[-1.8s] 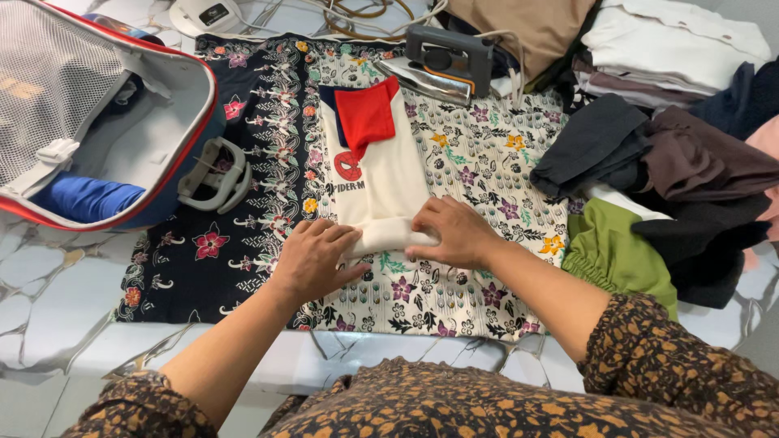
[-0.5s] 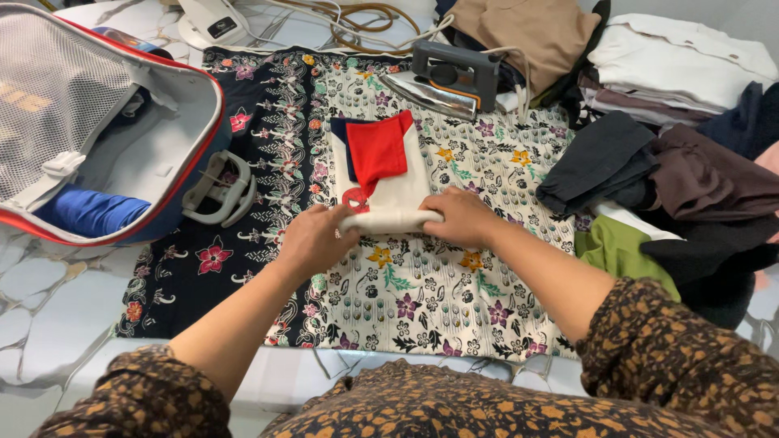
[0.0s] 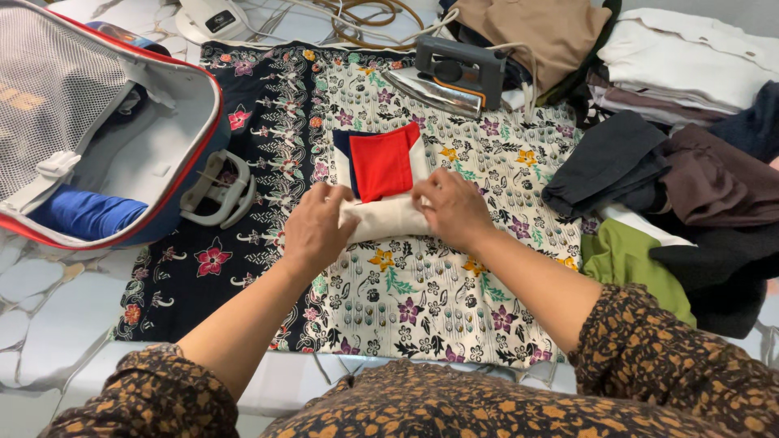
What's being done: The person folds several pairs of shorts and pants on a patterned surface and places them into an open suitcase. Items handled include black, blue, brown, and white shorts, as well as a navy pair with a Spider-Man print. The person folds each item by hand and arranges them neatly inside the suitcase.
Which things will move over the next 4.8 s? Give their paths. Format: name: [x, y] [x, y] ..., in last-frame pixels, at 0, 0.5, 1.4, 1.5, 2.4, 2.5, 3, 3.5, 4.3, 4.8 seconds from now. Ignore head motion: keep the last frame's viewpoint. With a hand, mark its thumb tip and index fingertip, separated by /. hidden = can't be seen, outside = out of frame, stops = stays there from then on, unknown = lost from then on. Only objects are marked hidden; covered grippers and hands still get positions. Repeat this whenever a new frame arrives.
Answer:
white, red and navy Spider-Man garment: [381, 189] [386, 189] [384, 190] [384, 193] [379, 223] [368, 224] [221, 156] [191, 103] [137, 71] [113, 49]
suitcase mesh divider flap: [58, 100] [58, 100] [58, 100] [58, 100] [58, 100] [58, 100] [58, 100] [58, 100] outside outside
left hand: [359, 220]/[348, 199] [352, 216]/[343, 204] [358, 215]/[360, 182] [355, 214]/[350, 190] [348, 193]/[348, 193] [332, 192]/[333, 187] [138, 122]/[147, 122] [71, 53]/[65, 48] [72, 33]/[57, 28] [98, 55]/[87, 56]
right hand: [418, 211]/[419, 200] [422, 215]/[421, 201] [406, 220]/[399, 176] [409, 217]/[403, 182] [391, 196]/[387, 228] [377, 201]/[372, 232] [236, 159]/[234, 162] [193, 107]/[208, 109] [139, 84]/[140, 49] [140, 56]/[135, 59]

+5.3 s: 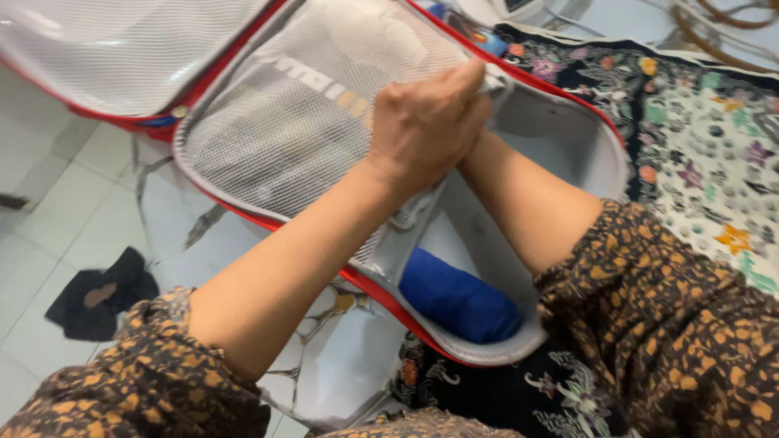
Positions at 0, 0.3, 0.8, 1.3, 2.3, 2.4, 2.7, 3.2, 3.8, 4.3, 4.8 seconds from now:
suitcase mesh divider flap: [298, 128] [301, 132] [328, 147] [343, 163] [302, 122] stops
left hand: [485, 94]/[468, 93] [457, 116]/[437, 111] [439, 94]/[431, 56] [393, 60]/[384, 50] [612, 178]/[595, 112] [699, 232]/[677, 163] outside outside outside outside outside
right hand: [423, 68]/[410, 80] [414, 113]/[426, 98] [415, 149]/[414, 117] [420, 102]/[411, 54] [567, 190]/[568, 136] [652, 229]/[667, 179] outside outside outside outside outside

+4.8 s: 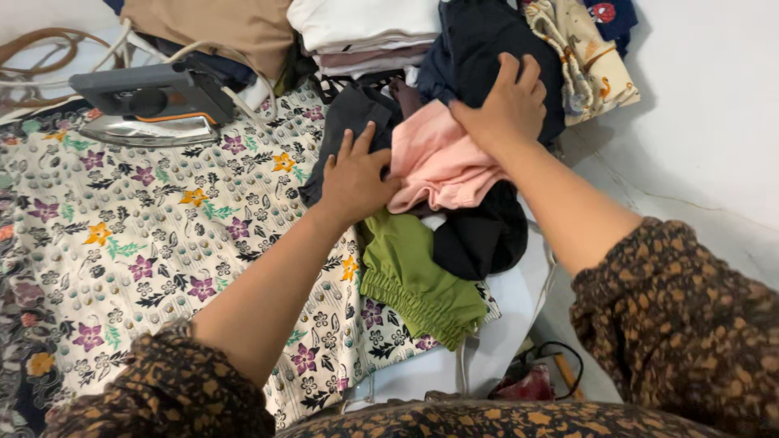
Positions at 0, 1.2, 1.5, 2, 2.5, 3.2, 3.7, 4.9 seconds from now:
black pants: [499, 61] [300, 124] [176, 216] [77, 360] [13, 237] [11, 271] [16, 262] outside
dark grey garment: [353, 128] hidden hidden [324, 176] [324, 176] [324, 176] [324, 176] hidden
left hand: [400, 186]/[391, 164] [215, 130]/[221, 135] [73, 232]/[135, 197] [28, 339]/[63, 323] [56, 381]/[104, 376] outside outside outside
right hand: [459, 104]/[507, 53] [347, 78]/[313, 51] [212, 166]/[220, 124] [91, 391]/[78, 330] outside/[0, 91] [134, 267]/[133, 251] [139, 239]/[140, 238] outside/[239, 409]

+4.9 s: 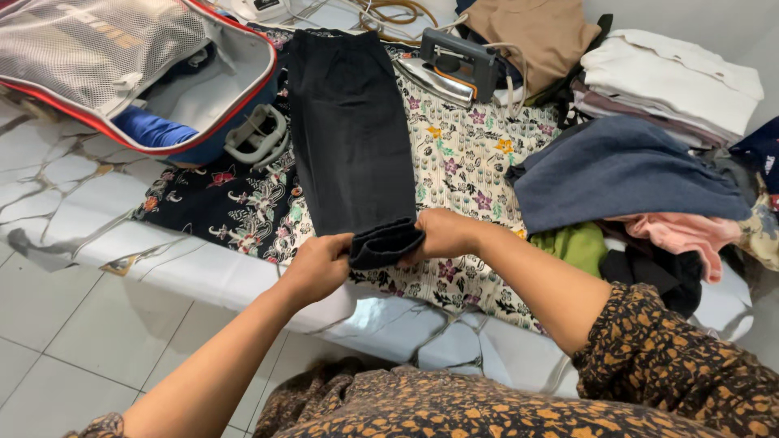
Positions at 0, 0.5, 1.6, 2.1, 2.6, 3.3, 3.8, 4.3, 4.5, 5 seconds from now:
black pants: [353, 146] [355, 163] [346, 149] [354, 146] [349, 143] [339, 129] [350, 123] [352, 116] [353, 120] [363, 120]
left hand: [343, 256]/[363, 243] [365, 253]/[350, 271] [362, 238]/[356, 232] [359, 260]/[352, 222] [344, 249]/[336, 232] [328, 203]/[311, 196] [353, 217]/[346, 180] [352, 201]/[349, 187] [344, 200]/[344, 198] [352, 183]/[352, 155]
right hand: [408, 268]/[418, 255] [408, 254]/[418, 262] [399, 242]/[409, 244] [397, 218]/[412, 223] [380, 258]/[377, 222] [374, 200]/[386, 189] [385, 188]/[400, 164] [387, 196]/[380, 175] [402, 197]/[392, 187] [403, 180]/[424, 172]

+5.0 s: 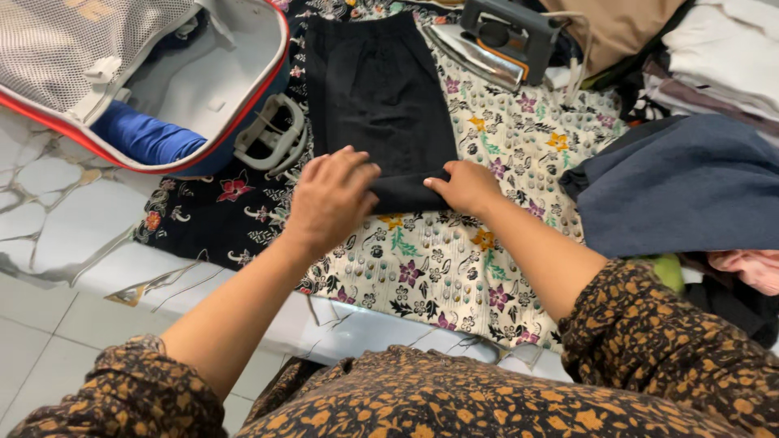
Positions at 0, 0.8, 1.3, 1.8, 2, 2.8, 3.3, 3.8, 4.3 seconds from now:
black pants: [380, 116] [374, 124] [378, 151] [386, 145] [386, 139] [395, 156] [398, 157] [401, 164] [398, 166]
left hand: [371, 200]/[371, 168] [359, 204]/[355, 185] [355, 205]/[351, 178] [356, 224]/[366, 186] [356, 207]/[353, 187] [372, 228]/[372, 184] [364, 199]/[356, 182] [372, 200]/[374, 160] [375, 205]/[380, 159]
right hand: [425, 182]/[448, 169] [430, 195]/[425, 178] [420, 202]/[433, 175] [413, 206]/[411, 187] [418, 208]/[407, 179] [428, 183]/[429, 163] [421, 207]/[423, 179] [403, 165]/[432, 155] [417, 205]/[412, 167]

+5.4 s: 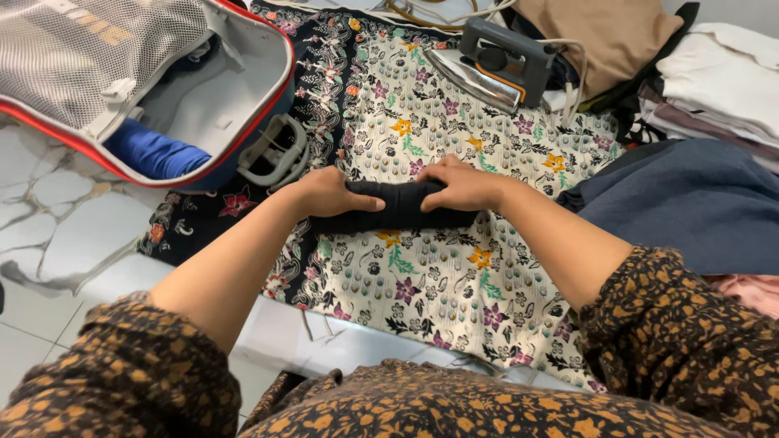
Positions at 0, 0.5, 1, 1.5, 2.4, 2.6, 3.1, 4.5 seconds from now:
black pants: [396, 204] [282, 157] [127, 68] [124, 103] [170, 106] stops
slate blue pants: [682, 207] [682, 207] [682, 207] [682, 207] [682, 207] [682, 207] [696, 200] [451, 139]
suitcase mesh divider flap: [91, 55] [91, 55] [70, 44] [88, 44] [107, 49] stops
left hand: [377, 212]/[333, 202] [260, 154]/[255, 138] [103, 101]/[73, 82] [102, 81]/[91, 82] [259, 107]/[249, 69] [353, 119]/[354, 86] [562, 214]/[567, 193] [300, 89]/[330, 73]
right hand: [422, 212]/[414, 181] [316, 179]/[306, 155] [202, 75]/[256, 69] [189, 119]/[213, 119] [315, 92]/[302, 97] [384, 130]/[370, 137] [711, 217]/[727, 210] [492, 167]/[508, 128]

